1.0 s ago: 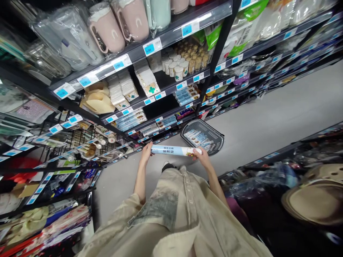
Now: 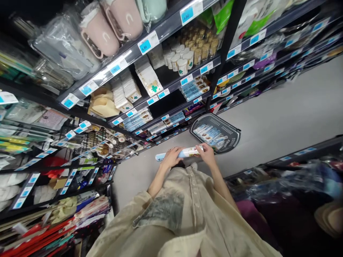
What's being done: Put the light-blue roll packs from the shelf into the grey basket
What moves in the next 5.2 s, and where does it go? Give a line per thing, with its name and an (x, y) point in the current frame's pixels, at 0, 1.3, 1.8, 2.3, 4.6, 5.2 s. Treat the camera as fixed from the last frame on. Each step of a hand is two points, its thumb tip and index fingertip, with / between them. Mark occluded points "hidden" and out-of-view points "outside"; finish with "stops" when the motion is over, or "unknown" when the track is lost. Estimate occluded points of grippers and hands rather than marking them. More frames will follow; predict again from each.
light-blue roll pack: (180, 153) hidden hidden (151, 101) hidden hidden

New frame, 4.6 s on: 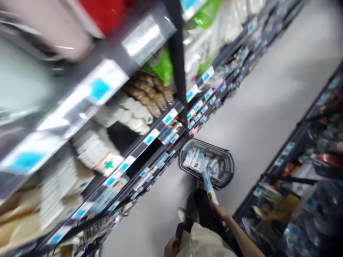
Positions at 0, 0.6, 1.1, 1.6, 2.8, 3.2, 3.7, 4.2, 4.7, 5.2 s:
left hand: (180, 246)/(177, 251) outside outside outside outside outside outside outside outside outside

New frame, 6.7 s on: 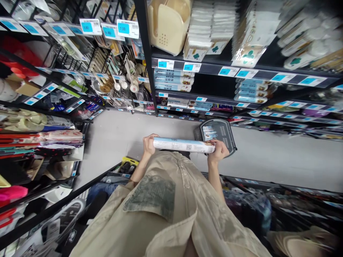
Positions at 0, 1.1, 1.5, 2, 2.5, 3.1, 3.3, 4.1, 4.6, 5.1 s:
light-blue roll pack: (184, 146) (181, 144) (182, 143) (181, 143) (179, 145) (180, 146) (180, 147) (180, 147) (185, 144) (206, 142)
left hand: (153, 137)/(159, 140) (153, 135)/(157, 140) (153, 134)/(157, 138) (152, 134)/(155, 139) (151, 141)/(155, 140) (152, 137)/(157, 140) (151, 138)/(157, 141) (152, 140)/(157, 140) (176, 149)/(180, 142) (201, 146)/(207, 141)
right hand: (217, 142)/(211, 142) (211, 139)/(206, 143) (212, 138)/(206, 141) (209, 138)/(204, 141) (209, 137)/(201, 140) (212, 143)/(203, 144) (212, 143)/(204, 145) (211, 144)/(203, 145) (204, 143)/(200, 145) (230, 146)/(221, 146)

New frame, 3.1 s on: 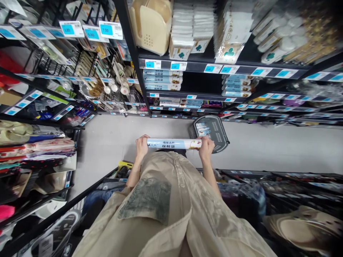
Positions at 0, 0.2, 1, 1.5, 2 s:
light-blue roll pack: (174, 144) (174, 144) (174, 145) (179, 142) (199, 138)
left hand: (145, 138)/(151, 140) (145, 138)/(151, 141) (146, 140)/(152, 140) (171, 147)/(174, 140) (195, 143)/(201, 137)
right hand: (204, 138)/(196, 140) (204, 138)/(197, 140) (203, 139)/(196, 141) (197, 139)/(193, 141) (221, 140)/(213, 141)

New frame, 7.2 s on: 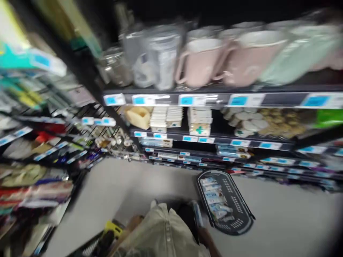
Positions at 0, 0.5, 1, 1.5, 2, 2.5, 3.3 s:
light-blue roll pack: hidden (145, 193) (111, 222) (107, 230) (129, 218) (131, 220) (132, 223)
left hand: (156, 219)/(152, 219) (127, 211)/(127, 209) (79, 210)/(84, 207) (67, 237)/(74, 235) (96, 215)/(95, 213) (102, 218)/(99, 217) (104, 216)/(103, 214)

